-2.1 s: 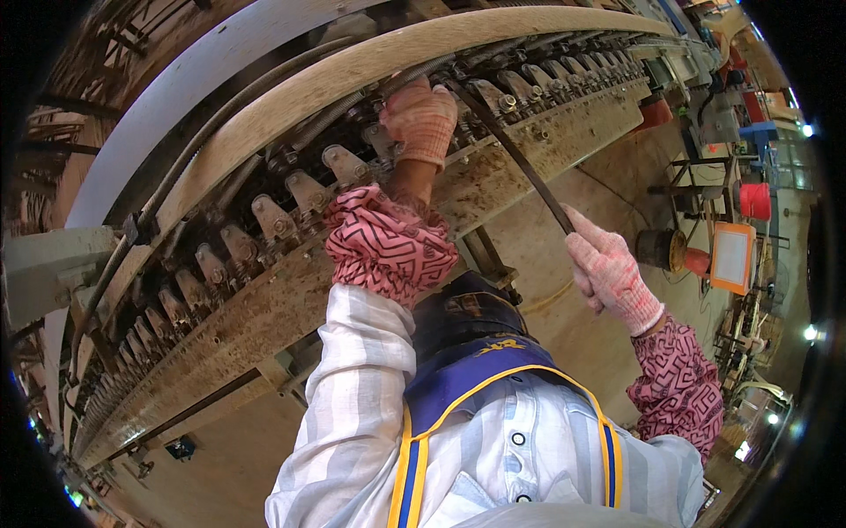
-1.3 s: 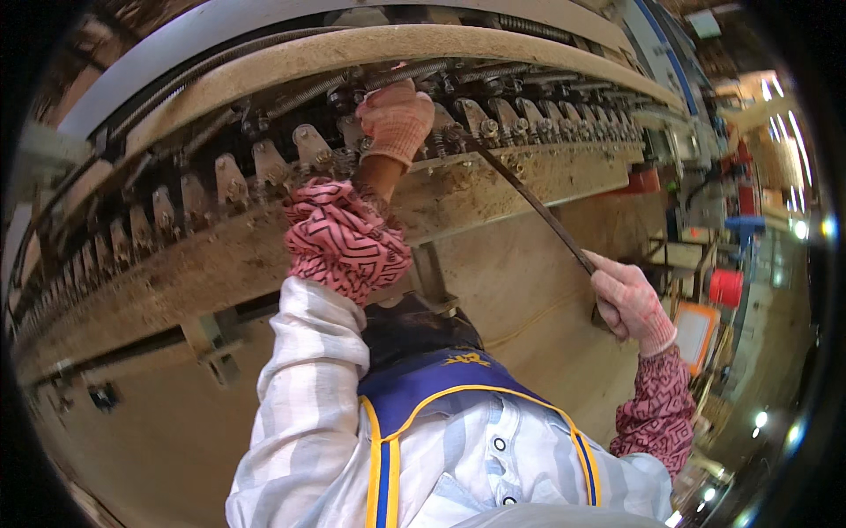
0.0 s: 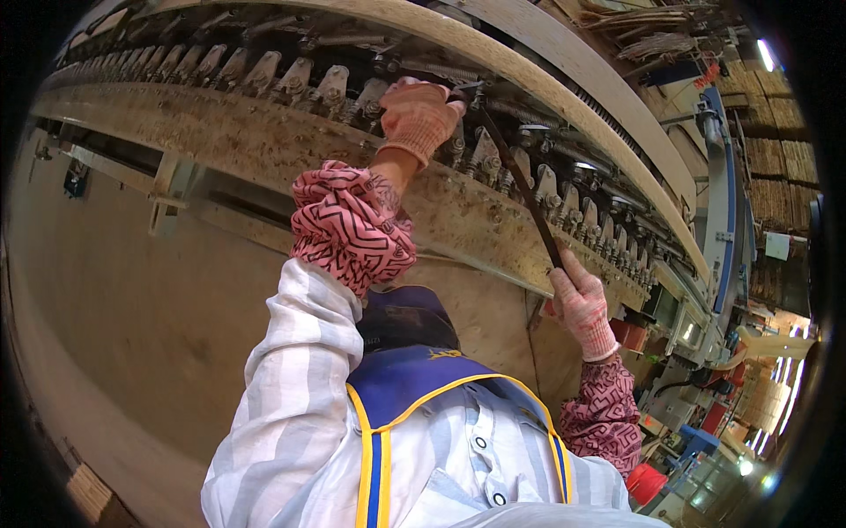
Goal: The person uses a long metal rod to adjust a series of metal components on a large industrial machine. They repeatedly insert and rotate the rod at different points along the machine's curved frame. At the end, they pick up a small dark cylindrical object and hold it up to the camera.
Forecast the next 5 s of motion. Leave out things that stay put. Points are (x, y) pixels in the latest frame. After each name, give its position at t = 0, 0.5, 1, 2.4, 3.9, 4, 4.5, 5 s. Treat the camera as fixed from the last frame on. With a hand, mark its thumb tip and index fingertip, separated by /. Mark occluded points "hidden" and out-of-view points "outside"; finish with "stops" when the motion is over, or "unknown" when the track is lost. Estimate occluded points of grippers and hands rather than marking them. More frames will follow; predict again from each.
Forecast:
long dark metal rod: (522, 185) (528, 182) (510, 182) (512, 190) (500, 204) (501, 204) (498, 199) (503, 207)
left hand: (459, 96)/(429, 105) (448, 107)/(430, 98) (450, 99)/(426, 102) (458, 99)/(432, 103) (468, 112)/(448, 106) (470, 112)/(448, 112) (462, 118)/(446, 116) (472, 110)/(435, 121)
right hand: (555, 271)/(557, 249) (566, 267)/(560, 255) (539, 267)/(535, 259) (537, 286)/(537, 263) (501, 303)/(511, 279) (503, 301)/(514, 280) (498, 295)/(501, 279) (501, 309)/(512, 287)

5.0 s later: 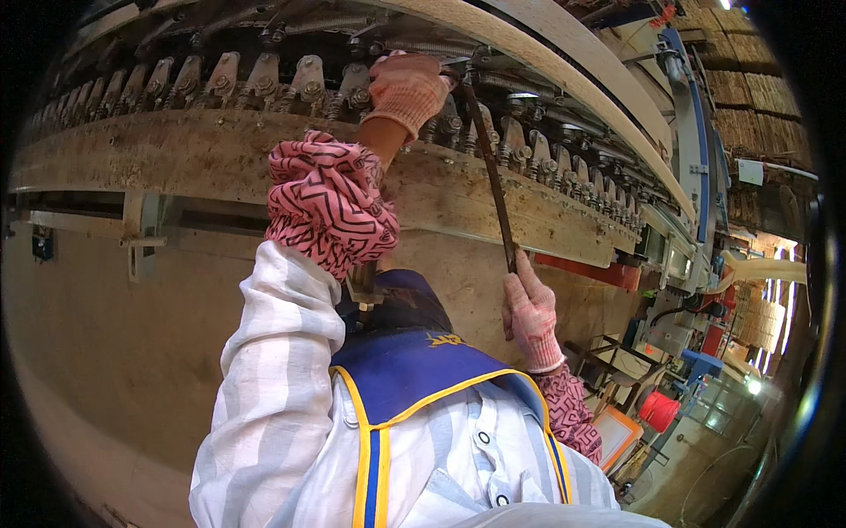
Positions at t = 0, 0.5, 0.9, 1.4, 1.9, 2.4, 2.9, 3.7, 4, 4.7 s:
left hand: (445, 76)/(406, 92) (431, 76)/(413, 67) (446, 79)/(420, 73) (428, 92)/(414, 92) (441, 74)/(413, 81) (443, 75)/(409, 83) (444, 80)/(409, 59) (443, 88)/(417, 73) (438, 84)/(420, 76) (441, 76)/(423, 57)
right hand: (509, 278)/(514, 253) (509, 274)/(513, 252) (512, 271)/(515, 248) (516, 273)/(519, 254) (508, 263)/(499, 246) (505, 275)/(511, 251) (502, 276)/(508, 253) (525, 274)/(523, 251) (506, 273)/(507, 254) (500, 269)/(503, 251)

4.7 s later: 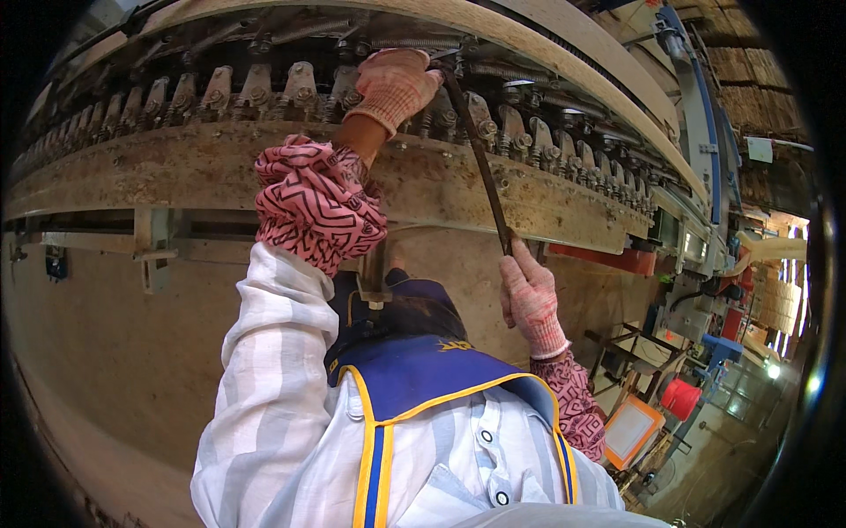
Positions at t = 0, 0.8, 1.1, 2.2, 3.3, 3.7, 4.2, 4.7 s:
right hand: (506, 258)/(509, 240) (500, 261)/(506, 240) (505, 263)/(511, 240) (503, 265)/(512, 243) (499, 266)/(507, 244) (504, 267)/(512, 245) (507, 264)/(512, 243) (522, 265)/(518, 247)

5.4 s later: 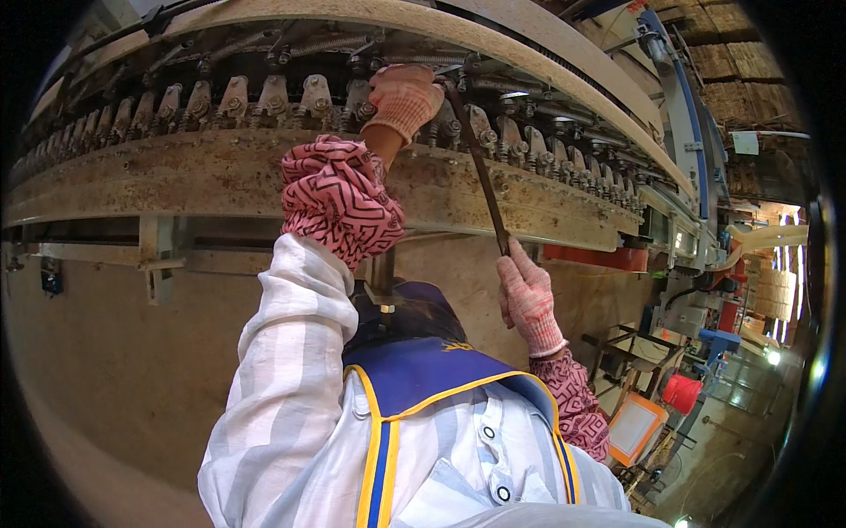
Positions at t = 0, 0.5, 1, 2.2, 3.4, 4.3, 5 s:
left hand: (430, 82)/(414, 68) (435, 81)/(422, 63) (436, 87)/(414, 84) (436, 83)/(418, 70) (438, 84)/(417, 75) (435, 93)/(426, 96) (437, 81)/(397, 69)

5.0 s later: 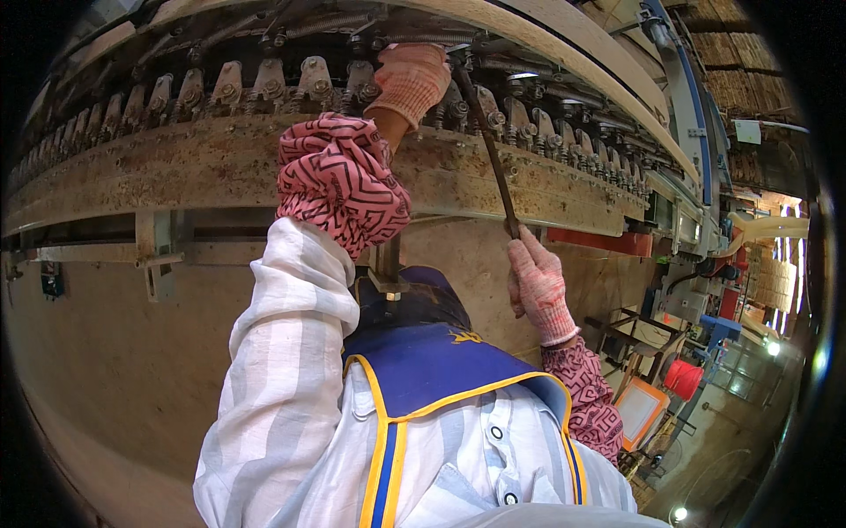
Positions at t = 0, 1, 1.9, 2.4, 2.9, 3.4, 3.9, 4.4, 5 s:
left hand: (442, 61)/(401, 49) (445, 75)/(430, 62) (440, 64)/(417, 45) (445, 62)/(418, 58) (435, 61)/(402, 45) (430, 72)/(410, 65) (441, 66)/(418, 61) (442, 78)/(417, 80) (430, 67)/(409, 64)
right hand: (513, 245)/(513, 230) (528, 232)/(519, 221) (506, 242)/(507, 230) (531, 239)/(525, 227) (517, 243)/(515, 231) (518, 244)/(516, 231) (539, 237)/(529, 222) (528, 223)/(520, 234) (523, 259)/(521, 240)

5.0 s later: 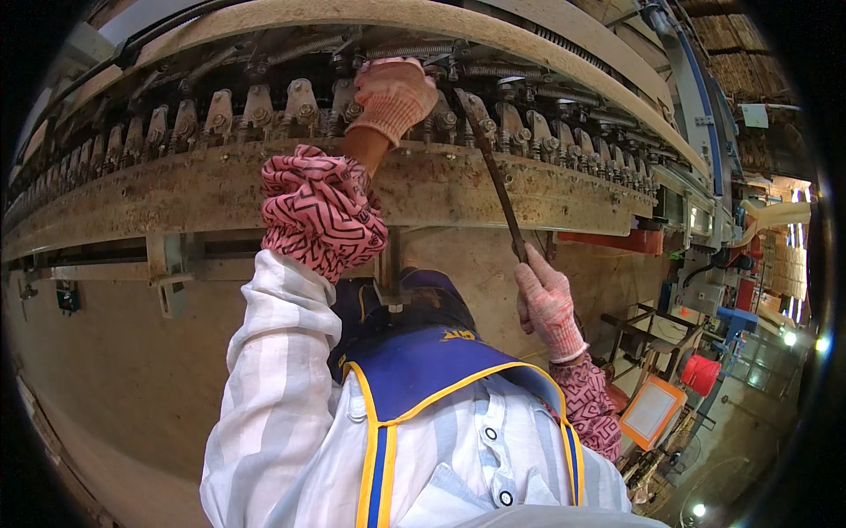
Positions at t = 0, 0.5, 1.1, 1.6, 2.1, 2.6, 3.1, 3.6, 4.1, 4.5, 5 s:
long dark metal rod: (494, 174) (487, 162) (491, 160) (509, 161) (483, 152) (485, 161) (494, 159) (507, 158) (490, 153) stops
left hand: (418, 77)/(398, 75) (421, 81)/(401, 90) (421, 83)/(402, 90) (428, 90)/(413, 97) (406, 77)/(396, 72) (410, 85)/(402, 83) (421, 81)/(407, 87) (425, 93)/(419, 93) (427, 86)/(407, 84) (417, 84)/(403, 82) (422, 77)/(400, 88)
right hand: (520, 269)/(520, 249) (513, 262)/(515, 245) (524, 252)/(517, 239) (545, 248)/(529, 239) (512, 232)/(502, 236) (514, 246)/(507, 237) (529, 245)/(518, 234) (543, 243)/(530, 235) (517, 232)/(510, 247) (518, 249)/(512, 260) (523, 245)/(511, 236)

